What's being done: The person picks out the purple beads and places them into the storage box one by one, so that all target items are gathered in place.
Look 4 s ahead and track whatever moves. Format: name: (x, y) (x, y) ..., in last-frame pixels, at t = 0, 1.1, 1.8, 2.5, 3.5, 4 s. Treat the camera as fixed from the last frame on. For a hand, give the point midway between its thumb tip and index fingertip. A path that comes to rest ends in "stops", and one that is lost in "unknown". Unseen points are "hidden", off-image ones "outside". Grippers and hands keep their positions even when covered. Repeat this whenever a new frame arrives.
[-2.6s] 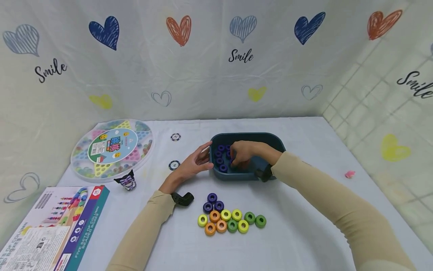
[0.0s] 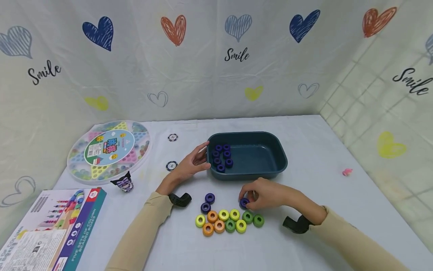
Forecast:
purple ring bead: (244, 202) (243, 168) (234, 145) stops
right hand: (249, 206) (249, 171) (240, 146) (242, 150) (216, 189) (216, 203)

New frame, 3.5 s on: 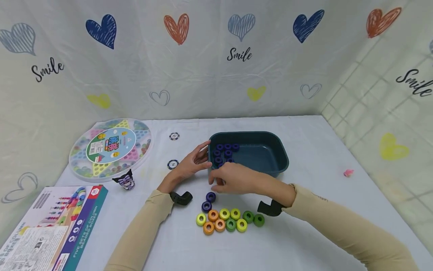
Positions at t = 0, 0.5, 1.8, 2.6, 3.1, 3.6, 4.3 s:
purple ring bead: (210, 197) (213, 197) (244, 171) (241, 141) (244, 147) stops
right hand: (217, 188) (217, 202) (250, 172) (248, 144) (252, 149) (253, 147) (221, 187)

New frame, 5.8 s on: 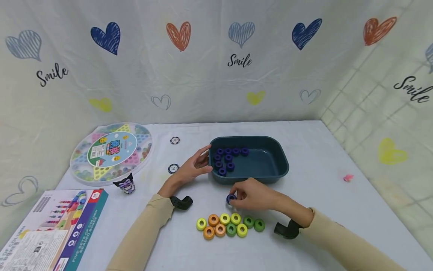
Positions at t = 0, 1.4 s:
purple ring bead: (231, 199) (238, 158)
right hand: (236, 201) (245, 161)

